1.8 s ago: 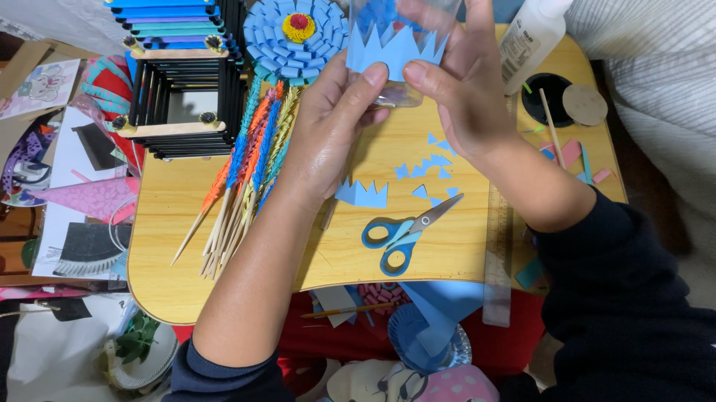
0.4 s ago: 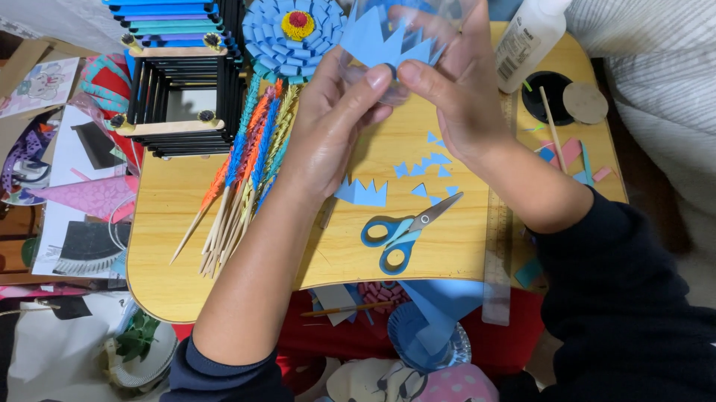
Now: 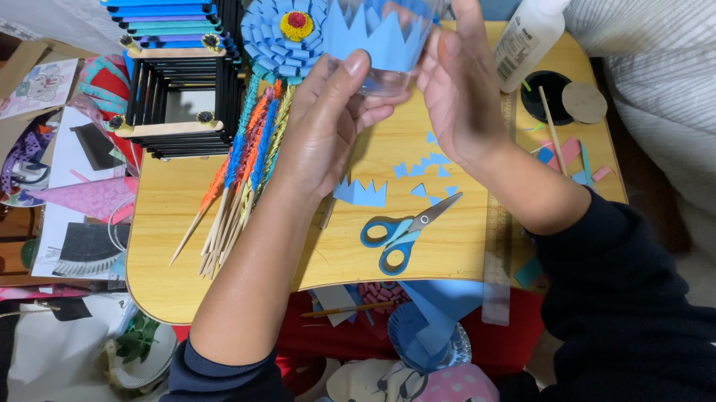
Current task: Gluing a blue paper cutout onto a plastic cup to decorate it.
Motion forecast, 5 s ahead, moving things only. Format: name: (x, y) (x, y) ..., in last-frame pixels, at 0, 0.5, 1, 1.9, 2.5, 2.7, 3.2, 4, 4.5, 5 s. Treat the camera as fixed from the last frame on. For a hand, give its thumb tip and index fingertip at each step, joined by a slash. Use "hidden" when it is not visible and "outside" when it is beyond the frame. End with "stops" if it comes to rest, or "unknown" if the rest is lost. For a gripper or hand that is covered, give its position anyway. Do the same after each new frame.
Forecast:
clear plastic cup: (383, 29) (393, 32) (393, 32) (389, 31) (427, 39) (433, 35) (429, 37) (433, 26) stops
long blue zigzag paper strip: (376, 45) (389, 52) (387, 57) (382, 51) (409, 79) (409, 80) (406, 92) (425, 37) (430, 23) (424, 33)
left hand: (352, 65)/(366, 73) (363, 70)/(380, 76) (374, 74)/(382, 69) (363, 69)/(387, 62) (389, 95)/(355, 26) (390, 91)/(353, 10) (386, 133)/(370, 27) (398, 140)/(378, 25) (416, 124)/(369, 21) (423, 131)/(375, 31)
right hand: (449, 50)/outside (405, 79)/outside (390, 91)/outside (445, 51)/outside (396, 121)/outside (400, 111)/(420, 14) (379, 117)/(389, 41) (452, 62)/(400, 13) (480, 40)/(409, 7) (462, 52)/(411, 5)

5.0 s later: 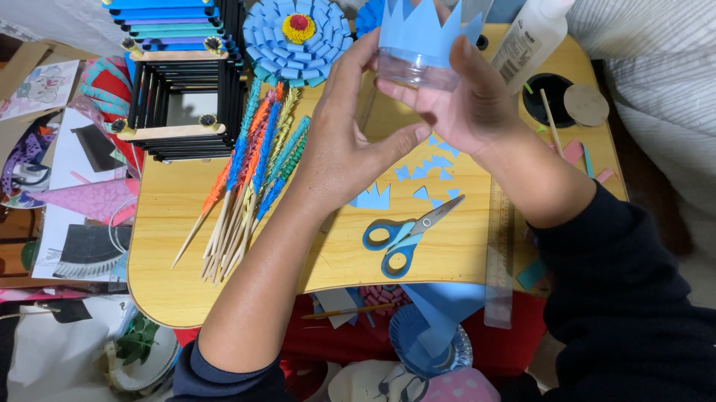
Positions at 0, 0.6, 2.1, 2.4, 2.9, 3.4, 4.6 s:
clear plastic cup: (431, 27) (407, 36) (401, 36) (400, 30) (401, 32) (410, 34) (400, 32)
long blue zigzag paper strip: (425, 36) (405, 47) (400, 61) (394, 62) (396, 61) (400, 58) (392, 43)
left hand: (424, 133)/(376, 34) (345, 58)/(334, 24) (370, 72)/(326, 21) (381, 80)/(325, 24) (383, 80)/(324, 23) (406, 106)/(348, 36) (375, 87)/(360, 39)
right hand: (463, 54)/(411, 7) (451, 44)/(373, 35) (435, 69)/(385, 5) (419, 70)/(398, 4) (405, 78)/outside (404, 75)/outside (417, 64)/outside

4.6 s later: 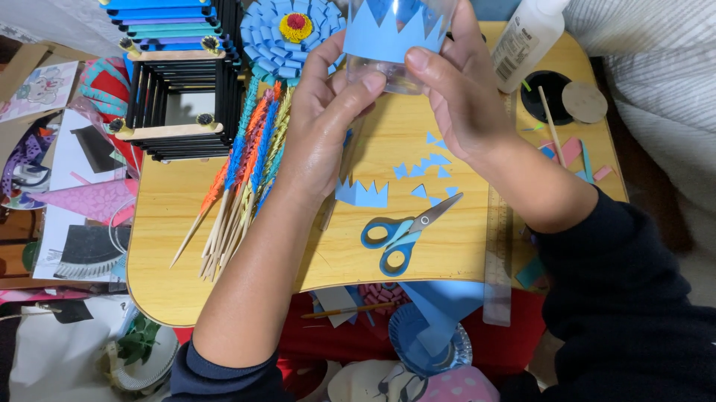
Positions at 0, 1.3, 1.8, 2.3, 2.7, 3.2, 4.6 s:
clear plastic cup: (397, 29) (395, 29) (404, 28) (403, 30) (405, 32) (405, 33) (591, 70)
long blue zigzag paper strip: (389, 40) (388, 44) (396, 44) (394, 61) (396, 63) (394, 67) (575, 89)
left hand: (371, 85)/(357, 36) (364, 83)/(361, 41) (370, 79)/(326, 23) (367, 79)/(354, 67) (356, 80)/(356, 70) (352, 75)/(357, 68) (453, 107)/(446, 89)
right hand: (415, 62)/outside (434, 46)/outside (417, 62)/outside (400, 84)/outside (393, 86)/outside (413, 76)/outside (609, 111)/(570, 46)

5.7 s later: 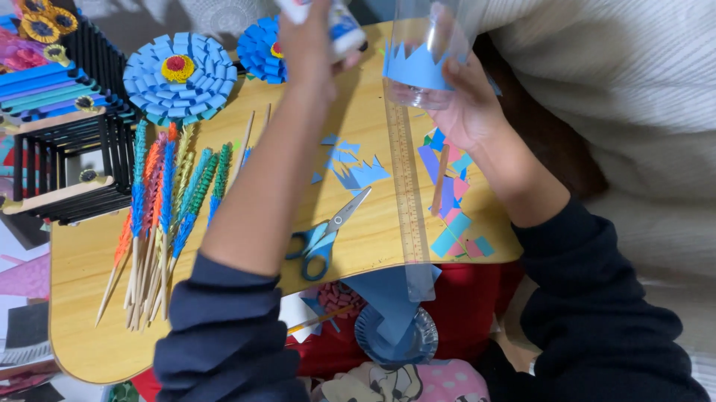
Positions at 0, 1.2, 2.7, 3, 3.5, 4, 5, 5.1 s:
clear plastic cup: (427, 40) (368, 66) (365, 75) (363, 75) (360, 77) (354, 79) (358, 77) (359, 76)
long blue zigzag paper strip: (421, 69) (366, 94) (361, 102) (359, 103) (358, 105) (354, 110) (357, 105) (357, 104)
white Elmer's glue bottle: (331, 25) (188, 79) (219, 86) (220, 87) (217, 87) (212, 86) (220, 86) (204, 82)
left hand: outside/(318, 0) (153, 75)/(159, 59) (211, 76)/(176, 47) (213, 77)/(178, 47) (213, 80)/(177, 50) (212, 79)/(173, 48) (223, 80)/(175, 46) (201, 79)/(157, 51)
right hand: (447, 69)/(433, 10) (396, 85)/(359, 52) (392, 93)/(360, 57) (393, 93)/(356, 54) (386, 98)/(349, 60) (383, 97)/(347, 64) (388, 89)/(350, 58) (389, 90)/(352, 58)

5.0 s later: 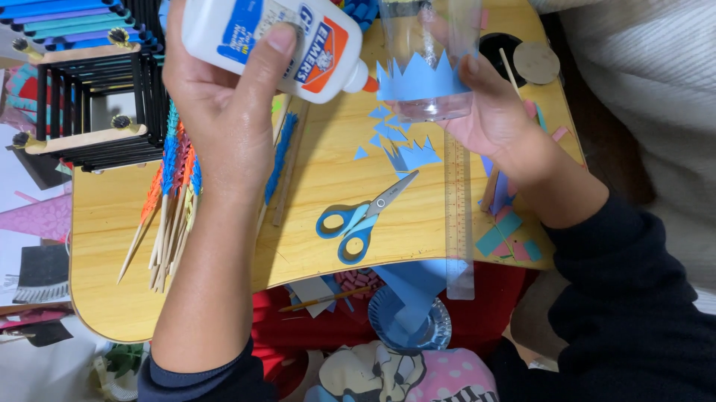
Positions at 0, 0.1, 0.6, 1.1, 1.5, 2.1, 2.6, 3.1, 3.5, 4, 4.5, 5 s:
clear plastic cup: (431, 47) (432, 47) (481, 32) (476, 38) (474, 34) (433, 50) (429, 48) (428, 51) (428, 48) (430, 48) (429, 52) (426, 56)
long blue zigzag paper strip: (422, 82) (423, 80) (466, 51) (459, 71) (457, 70) (414, 117) (413, 116) (414, 116) (415, 109) (416, 111) (416, 116) (414, 118)
white Elmer's glue bottle: (277, 42) (257, 33) (335, 42) (351, 45) (346, 39) stops
left hand: (280, 34)/outside (252, 29)/outside (358, 63)/(368, 37) (347, 85)/(355, 68) (371, 111)/(383, 106) (362, 97)/(372, 89) (369, 103)/(374, 94) (370, 106)/(375, 98) (374, 110)/(377, 93) (367, 106)/(376, 90) (368, 109)/(379, 92) (374, 112)/(381, 98)
right hand: (470, 68)/(420, 21) (472, 71)/(423, 21) (521, 48)/(472, 10) (512, 77)/outside (508, 75)/outside (459, 119)/(407, 10) (458, 116)/(407, 10) (458, 115)/(408, 12) (461, 103)/(409, 12) (460, 107)/(413, 13) (457, 111)/(415, 9) (452, 116)/(418, 15)

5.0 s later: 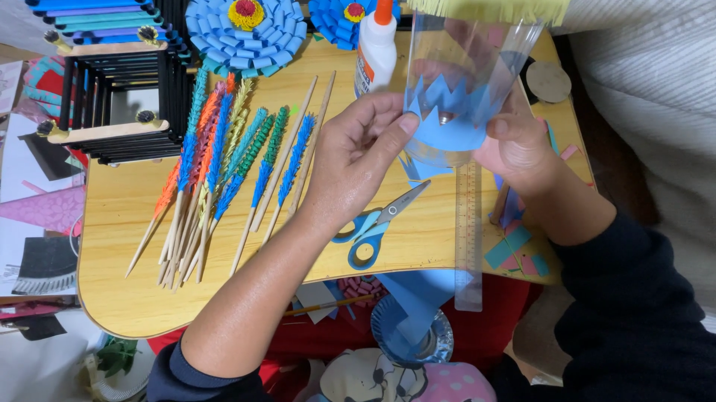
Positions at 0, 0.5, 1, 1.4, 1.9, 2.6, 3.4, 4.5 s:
clear plastic cup: (465, 73) (469, 65) (470, 60) (466, 63) (455, 54) (457, 52) (453, 63) (449, 73)
long blue zigzag paper strip: (447, 133) (450, 123) (455, 118) (454, 111) (449, 99) (445, 90) (431, 107) (424, 113)
left hand: (411, 126)/(417, 111) (407, 129)/(417, 105) (415, 131)/(420, 105) (389, 109)/(400, 117) (392, 97)/(395, 111) (437, 148)/(400, 78) (443, 152)/(384, 61) (441, 154)/(382, 65)
right hand: (487, 133)/(454, 31) (495, 121)/(458, 24) (507, 114)/(454, 26) (516, 92)/(454, 29) (506, 72)/(449, 27) (490, 96)/(452, 41) (462, 131)/(463, 46) (451, 130)/(456, 52)

